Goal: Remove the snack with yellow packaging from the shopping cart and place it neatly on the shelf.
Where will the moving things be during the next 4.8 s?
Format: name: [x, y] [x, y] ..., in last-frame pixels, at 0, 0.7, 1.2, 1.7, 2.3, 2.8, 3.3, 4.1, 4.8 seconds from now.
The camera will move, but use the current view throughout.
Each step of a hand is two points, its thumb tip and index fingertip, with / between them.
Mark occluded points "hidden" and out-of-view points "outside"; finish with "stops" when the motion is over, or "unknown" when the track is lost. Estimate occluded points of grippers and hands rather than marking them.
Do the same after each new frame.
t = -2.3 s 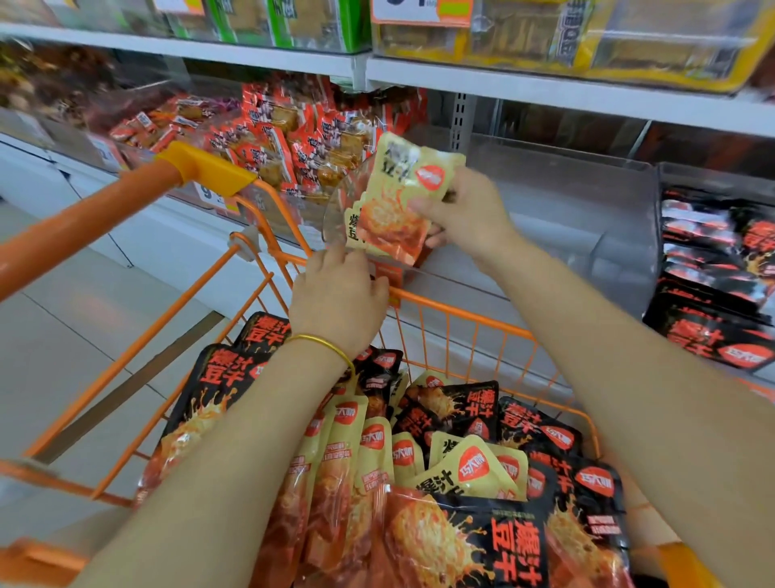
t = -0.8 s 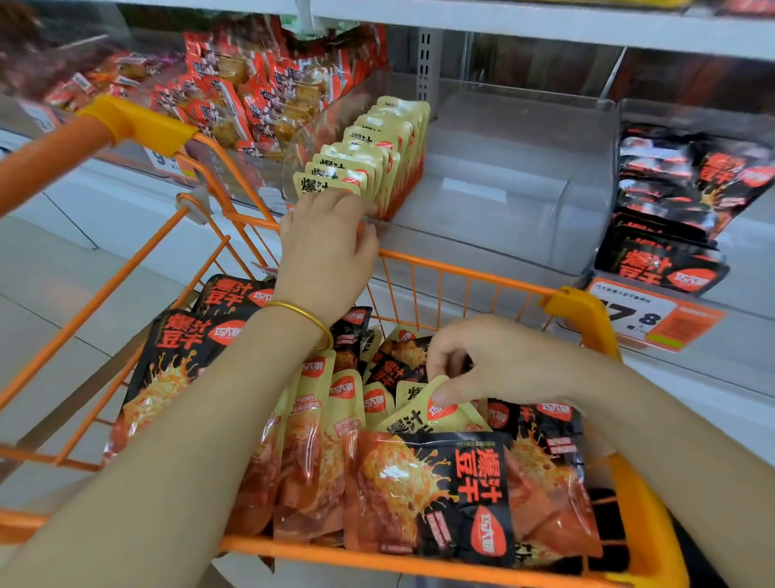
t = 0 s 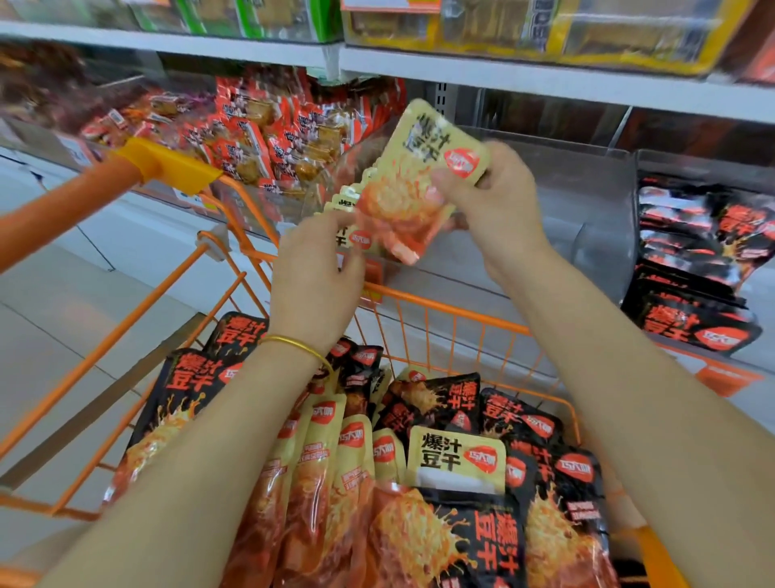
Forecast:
yellow snack packet: [418, 182] [353, 233] [341, 235] [339, 235] [337, 234] [337, 234] [337, 234] [337, 234] hidden
yellow snack packet: [457, 464] [457, 464] [457, 464] [457, 464] [456, 467] [459, 400] [440, 262] [370, 185] [357, 208]
left hand: [354, 239]/[355, 215] [357, 272]/[346, 268] [357, 272]/[347, 267] [357, 271]/[348, 269] [371, 273]/[364, 264] [408, 264]/[418, 259] [432, 287]/[442, 252] [352, 265]/[335, 250] [354, 267]/[335, 251]
right hand: [429, 175]/[449, 169] [358, 230]/[378, 243] [353, 241]/[366, 245] [356, 214]/[369, 231] [429, 423]/[443, 415] [455, 340]/[465, 335] [476, 203]/[471, 221] [387, 199]/[396, 194] [378, 209]/[381, 209]

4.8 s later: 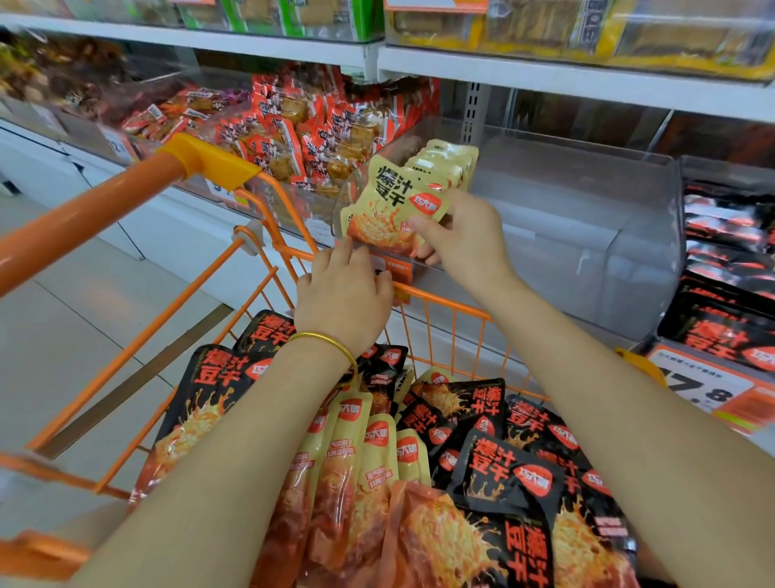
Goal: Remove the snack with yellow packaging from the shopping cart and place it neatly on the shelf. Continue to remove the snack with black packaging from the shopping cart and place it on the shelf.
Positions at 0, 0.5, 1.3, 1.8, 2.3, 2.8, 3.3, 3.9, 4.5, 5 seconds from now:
yellow snack packet: [392, 209] [375, 225] [367, 232] stops
yellow snack packet: [412, 457] [412, 457] [412, 457] [410, 455] [472, 374] [500, 212] [505, 199] [496, 187] stops
left hand: [385, 267]/[366, 250] [383, 266]/[366, 245] [383, 264]/[364, 242] [398, 267]/[397, 253] [455, 265]/[461, 263] [450, 258]/[433, 221] [453, 295]/[442, 266] [456, 292]/[443, 263] [333, 233]/[354, 201] [340, 232]/[362, 212]
right hand: [412, 210]/[414, 209] [384, 234]/[399, 235] [380, 233]/[405, 252] [396, 461]/[441, 448] [492, 322]/[513, 313] [494, 204]/[508, 207] [506, 196]/[518, 196] [494, 187]/[527, 193] [398, 339]/[394, 338] [404, 300]/[396, 316]

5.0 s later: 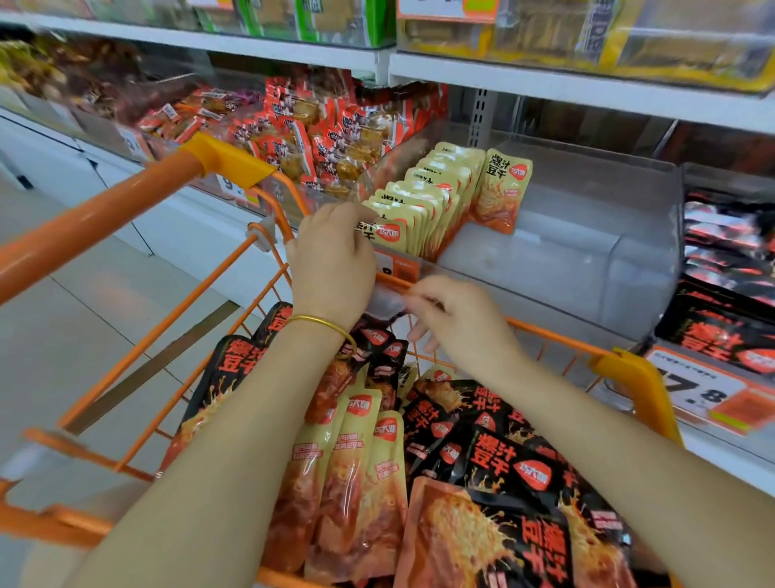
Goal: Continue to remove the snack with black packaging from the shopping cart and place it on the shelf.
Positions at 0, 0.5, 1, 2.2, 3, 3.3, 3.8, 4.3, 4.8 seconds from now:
black snack packet: [385, 303] [459, 284] [456, 287] outside outside outside stops
black snack packet: [509, 473] [509, 473] [509, 473] [509, 473] [509, 473] [509, 473] [509, 473] [568, 461] [709, 496]
left hand: [349, 230]/[371, 212] [393, 210]/[397, 247] [411, 238]/[430, 245] outside outside/[771, 296] [755, 334]/[743, 302] [571, 368]/[582, 341] [573, 363]/[593, 337] [686, 406]/[700, 389]
right hand: [409, 297]/[401, 313] [495, 233]/[517, 256] [476, 272]/[489, 232] outside outside outside [576, 473]/[593, 453] [585, 462]/[604, 437] [729, 442]/[742, 428]

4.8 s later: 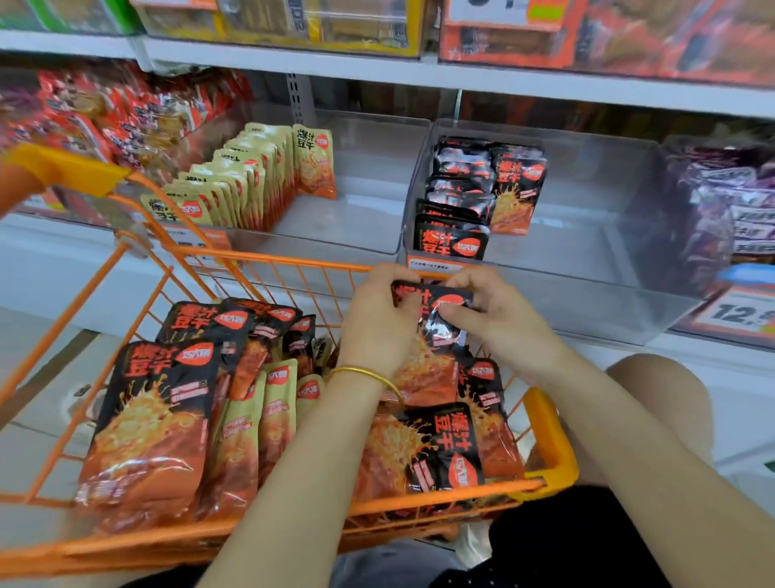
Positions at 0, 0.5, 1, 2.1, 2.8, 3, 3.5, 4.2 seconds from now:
black snack packet: [430, 343] [564, 196] [517, 198] [536, 174] [536, 174] [536, 174] hidden hidden
black snack packet: [488, 415] [488, 415] [488, 415] [481, 374] [545, 208] [523, 218] [514, 203] [522, 199]
left hand: [412, 288]/[420, 275] [481, 228]/[476, 200] [483, 245]/[476, 219] [463, 307]/[464, 301] [479, 246]/[478, 216] [469, 265]/[476, 228] [458, 265]/[475, 222] [417, 326]/[421, 322]
right hand: [439, 304]/[440, 292] [566, 201]/[576, 197] [521, 202]/[537, 190] [462, 346]/[467, 322] [537, 219]/[558, 210] [519, 226]/[531, 219] [513, 211]/[548, 198] [436, 409]/[447, 350]

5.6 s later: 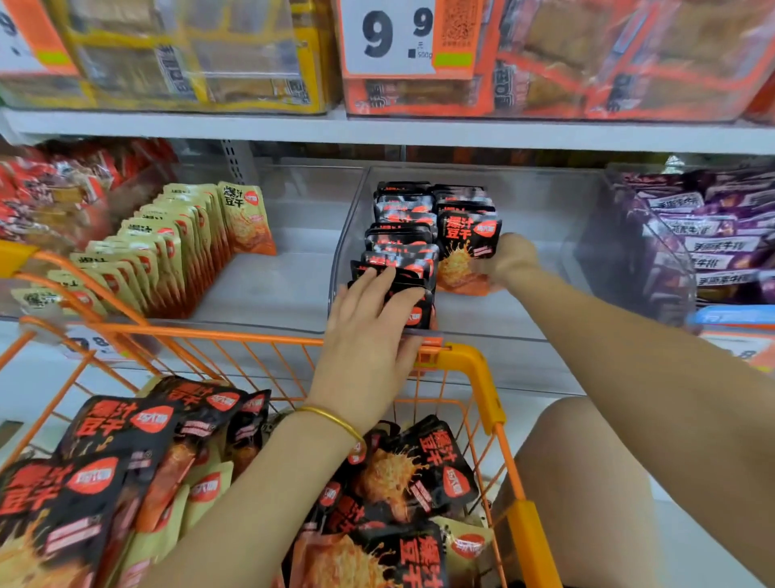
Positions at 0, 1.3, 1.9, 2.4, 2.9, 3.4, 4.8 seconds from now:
black snack packet: [415, 473] [424, 420] [475, 254] [463, 253] [464, 265] [464, 265] hidden
black snack packet: hidden hidden [427, 465] [427, 465] [427, 465] [429, 480] [467, 262]
left hand: [413, 338]/[417, 292] [410, 382]/[411, 361] [416, 319]/[409, 285] [410, 330]/[412, 284] [376, 375]/[386, 373] [366, 392]/[376, 383] [410, 339]/[412, 286]
right hand: [467, 262]/[483, 260] [472, 282]/[445, 333] [475, 286]/[481, 269] [460, 282]/[482, 291] [404, 412]/[411, 421] [391, 455]/[390, 444] [465, 272]/[483, 279]

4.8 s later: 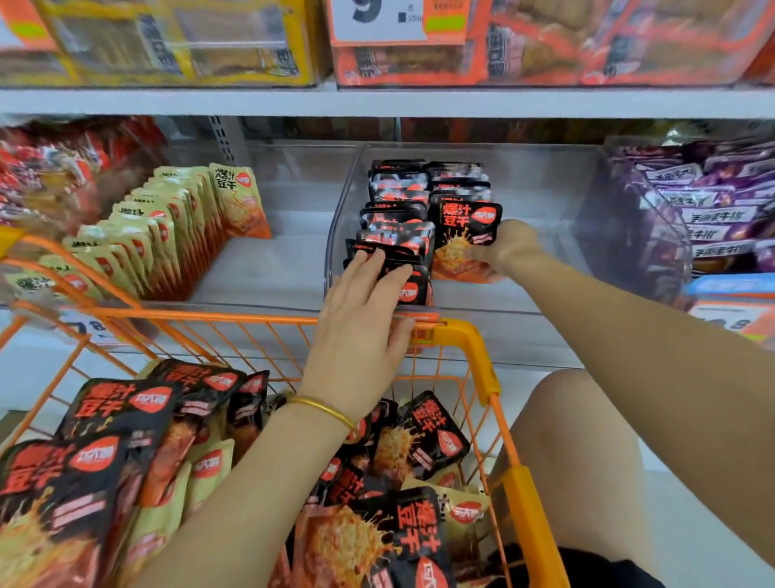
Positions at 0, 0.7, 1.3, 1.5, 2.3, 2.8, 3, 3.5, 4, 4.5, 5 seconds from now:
black snack packet: [418, 441] [418, 441] [418, 441] [439, 430] [472, 253] [463, 245] [453, 253] [453, 253] [453, 253] [453, 253] hidden
black snack packet: hidden hidden hidden hidden [361, 426] [361, 426] [361, 426] [331, 423] [370, 404] [502, 225] [460, 248]
left hand: [406, 315]/[407, 262] [388, 317]/[395, 317] [370, 375]/[378, 364] [405, 393]/[415, 367] [410, 310]/[409, 262] [371, 295]/[385, 264] [314, 325]/[347, 326] [306, 364]/[329, 358] [370, 362]/[377, 336] [413, 285]/[406, 248] [405, 305]/[404, 264]
right hand: [461, 250]/[479, 257] [444, 256]/[462, 270] [420, 402]/[422, 408] [424, 381]/[439, 381] [481, 265]/[491, 264] [465, 256]/[503, 237] [457, 233]/[480, 223] [347, 430]/[348, 405] [411, 339]/[397, 340] [495, 227]/[516, 229] [458, 260]/[477, 259]

